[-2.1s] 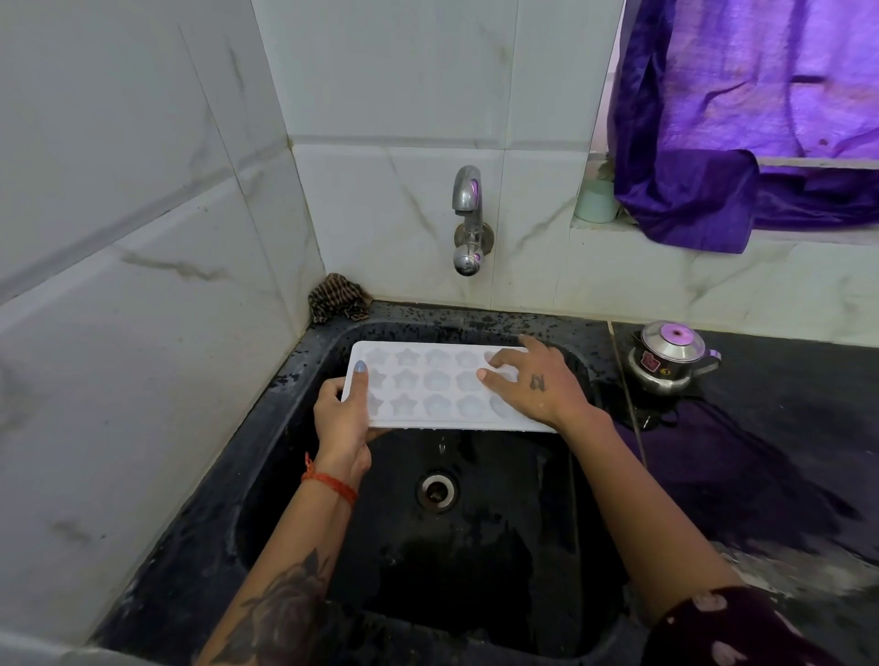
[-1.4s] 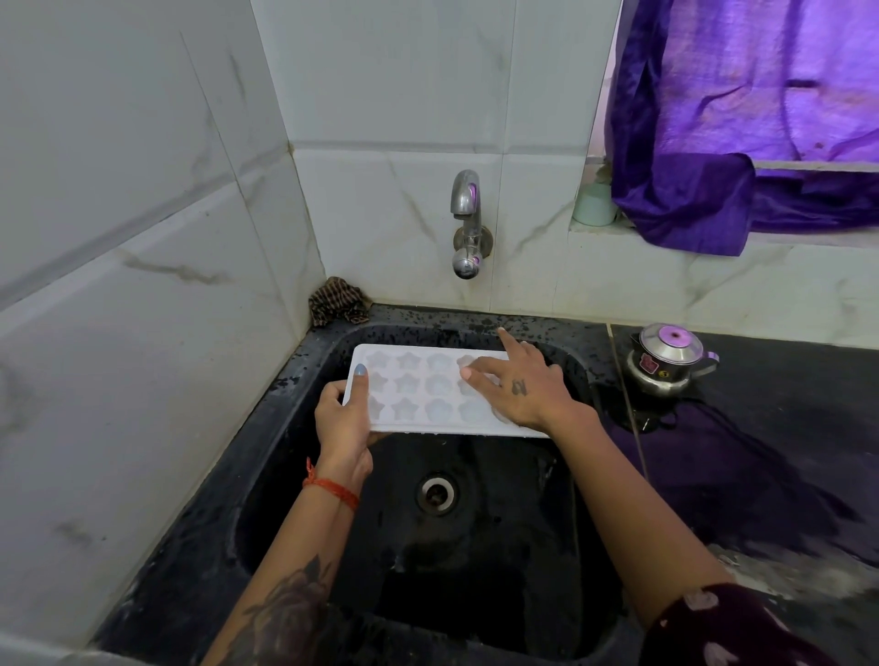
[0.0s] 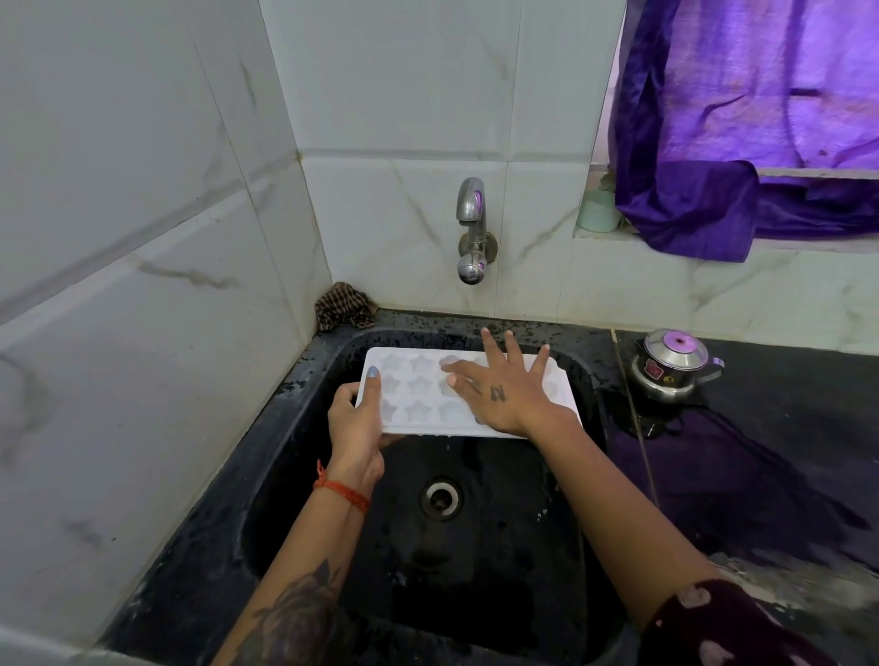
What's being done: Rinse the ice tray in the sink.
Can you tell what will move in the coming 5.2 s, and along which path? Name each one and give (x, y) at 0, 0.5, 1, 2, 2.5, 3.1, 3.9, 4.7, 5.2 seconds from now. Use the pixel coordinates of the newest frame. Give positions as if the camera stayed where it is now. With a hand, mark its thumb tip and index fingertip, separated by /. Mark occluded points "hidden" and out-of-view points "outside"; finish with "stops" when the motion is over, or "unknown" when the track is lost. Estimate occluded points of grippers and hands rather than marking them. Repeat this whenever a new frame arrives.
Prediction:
white plastic ice tray: (464, 391) (465, 396) (465, 394) (478, 398) (479, 397) (480, 398) (488, 400) (452, 386) (440, 375)
left hand: (373, 363)/(378, 383) (376, 365)/(381, 388) (376, 365)/(380, 386) (379, 364)/(386, 385) (384, 363)/(391, 384) (384, 364)/(392, 385) (384, 361)/(396, 383) (355, 358)/(365, 381) (340, 354)/(350, 375)
right hand: (450, 372)/(443, 361) (457, 379)/(452, 368) (458, 379)/(454, 369) (415, 389)/(424, 367) (419, 387)/(430, 370) (420, 388)/(433, 365) (397, 378)/(404, 367) (456, 374)/(459, 346) (498, 378)/(503, 360)

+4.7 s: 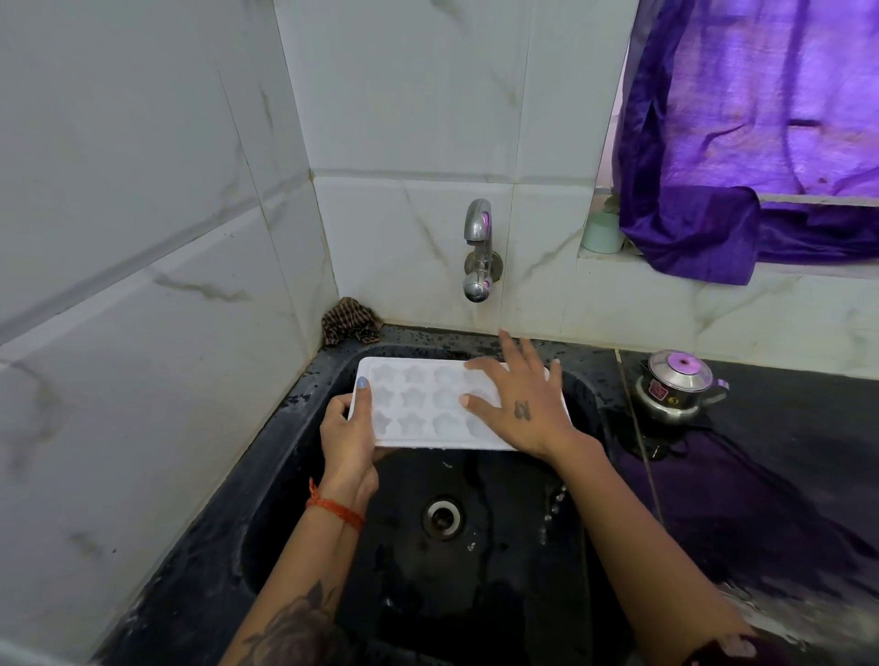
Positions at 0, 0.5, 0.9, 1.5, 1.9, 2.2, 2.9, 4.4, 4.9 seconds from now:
left hand: (361, 373)/(370, 396) (347, 369)/(356, 390) (345, 369)/(353, 393) (346, 371)/(354, 392) (349, 373)/(356, 396) (348, 373)/(354, 395) (353, 371)/(359, 392) (357, 376)/(364, 397) (361, 374)/(369, 396)
right hand: (461, 391)/(464, 363) (503, 395)/(508, 377) (501, 401)/(512, 394) (502, 404)/(508, 393) (502, 404)/(509, 386) (502, 408)/(510, 399) (489, 404)/(480, 387) (477, 402)/(475, 390) (467, 412)/(472, 409)

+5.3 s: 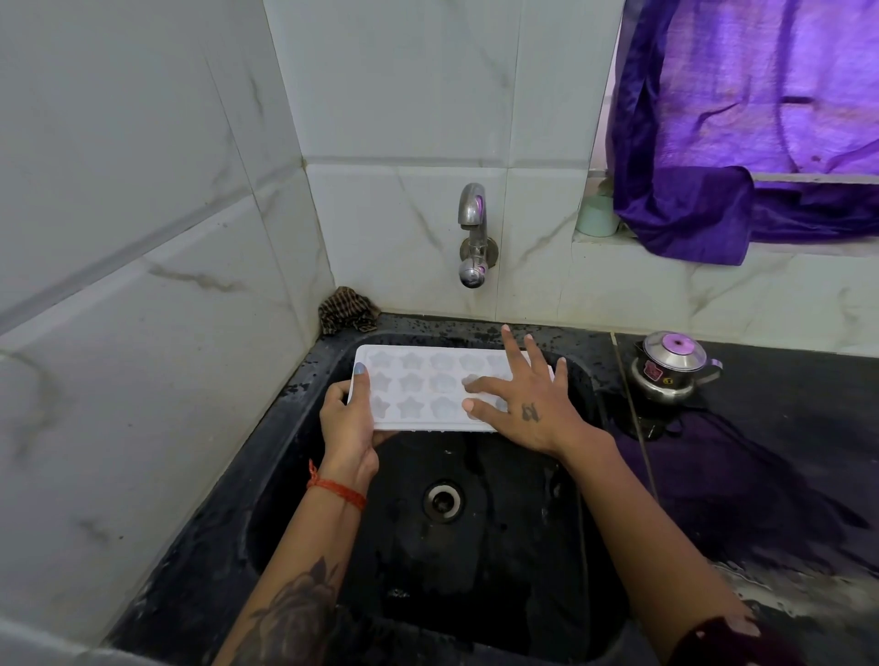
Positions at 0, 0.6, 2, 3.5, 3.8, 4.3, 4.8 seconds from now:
white plastic ice tray: (456, 389) (459, 385) (467, 390) (476, 398) (480, 397) stops
left hand: (361, 361)/(369, 383) (364, 359)/(373, 381) (370, 360)/(379, 382) (375, 365)/(388, 387) stops
right hand: (462, 397)/(458, 387) (465, 389)/(467, 368) (439, 400)/(440, 386) (414, 407)/(416, 396) (418, 406)/(428, 391) (398, 401)/(390, 391) (397, 400)/(390, 390)

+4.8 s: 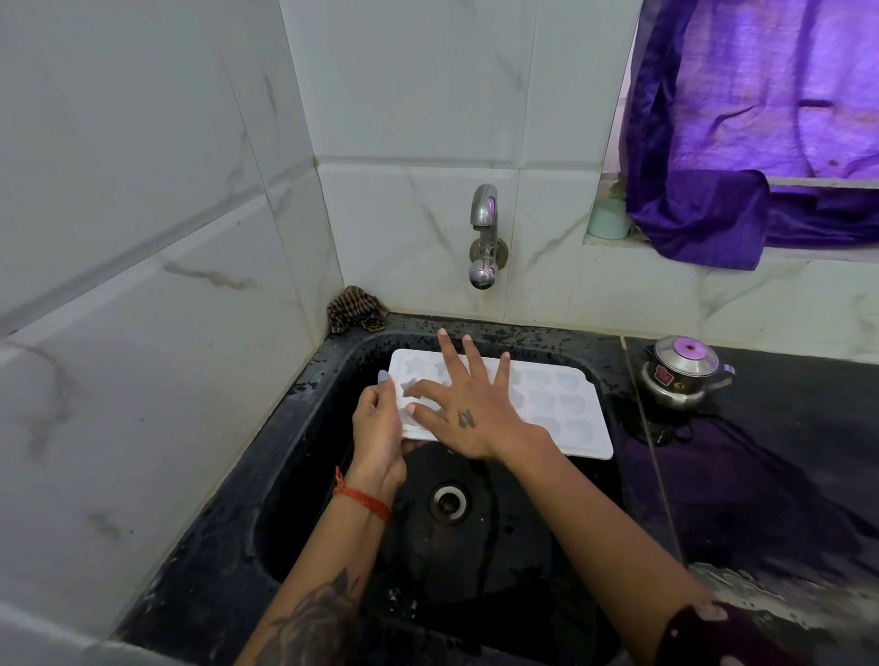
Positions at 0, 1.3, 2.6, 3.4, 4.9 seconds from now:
white plastic ice tray: (496, 402) (457, 376) stops
left hand: (384, 367)/(403, 385) (361, 354)/(372, 376) stops
right hand: (407, 400)/(400, 390) (510, 390)/(527, 385) (507, 391)/(525, 390) (492, 394)/(491, 390) (496, 403)/(497, 392)

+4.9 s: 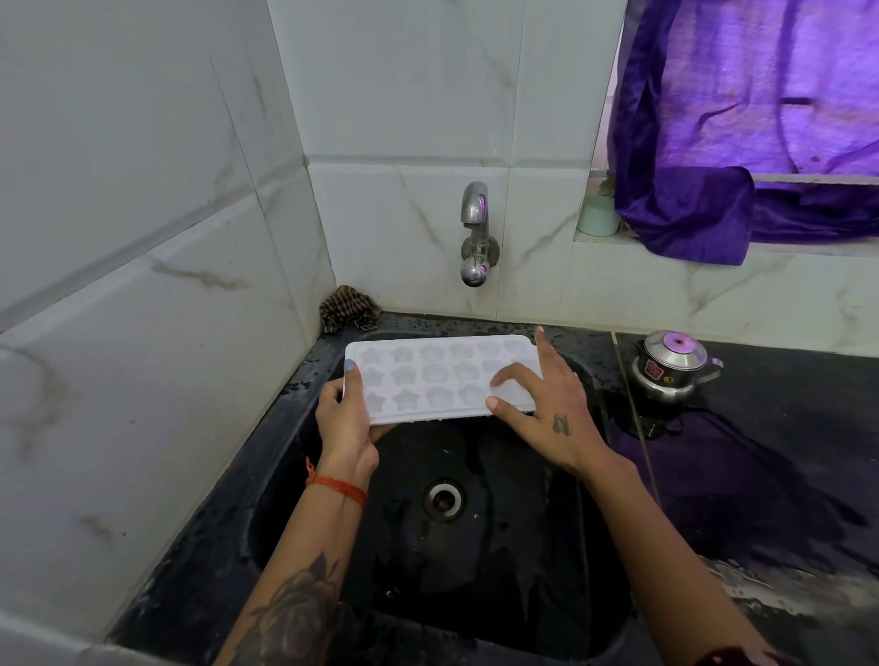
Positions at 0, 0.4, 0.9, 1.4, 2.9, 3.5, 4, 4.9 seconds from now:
white plastic ice tray: (449, 376) (450, 376) (454, 378) (455, 382) (463, 382) (471, 381) (475, 383) (484, 385)
left hand: (353, 357)/(362, 378) (355, 354)/(365, 374) (358, 356)/(368, 377) (357, 358)/(369, 378) (363, 358)/(375, 377) (369, 357)/(381, 376) (372, 359)/(386, 378) (376, 364)/(392, 379)
right hand: (488, 399)/(489, 388) (467, 403)/(460, 394) (467, 408)/(477, 411) (467, 408)/(466, 413) (442, 408)/(434, 409) (424, 408)/(420, 400) (418, 417)/(423, 411) (397, 418)/(384, 409)

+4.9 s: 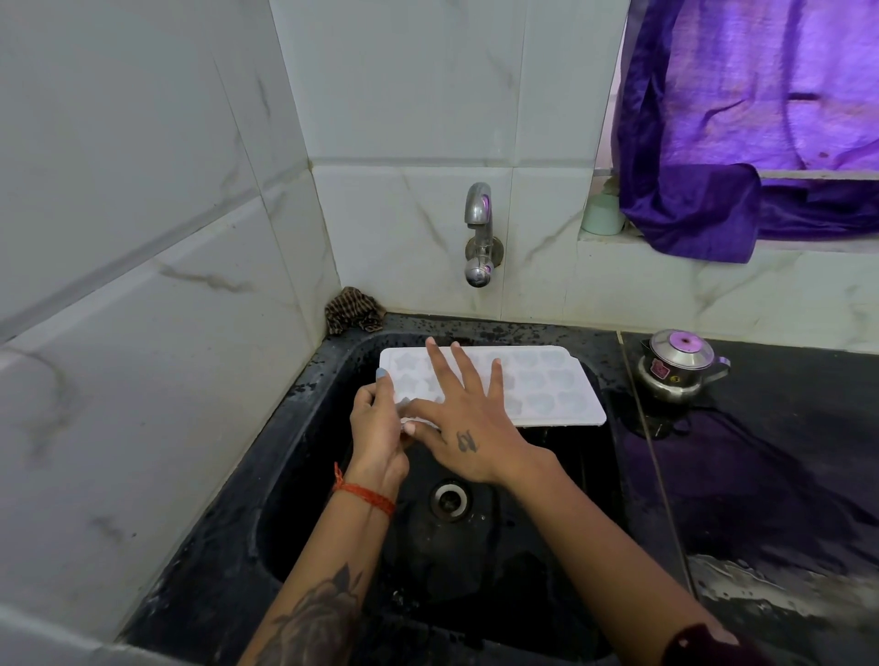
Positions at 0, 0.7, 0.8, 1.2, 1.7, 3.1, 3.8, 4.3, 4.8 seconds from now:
white plastic ice tray: (489, 386) (478, 388) (483, 390) (484, 390) (472, 393) (488, 407) (499, 394) stops
left hand: (381, 365)/(398, 380) (382, 369)/(394, 387) (386, 371)/(398, 388) (385, 370)/(397, 387) (374, 375)/(387, 391) (399, 420)/(412, 426) (410, 432)/(415, 431) (415, 431)/(415, 429) (420, 429)/(419, 419)
right hand: (403, 419)/(390, 410) (510, 381)/(554, 349) (495, 381)/(532, 347) (413, 395)/(404, 357) (440, 439)/(424, 405) (550, 382)/(555, 383) (551, 361)/(558, 355) (544, 361)/(551, 348) (538, 360)/(540, 346)

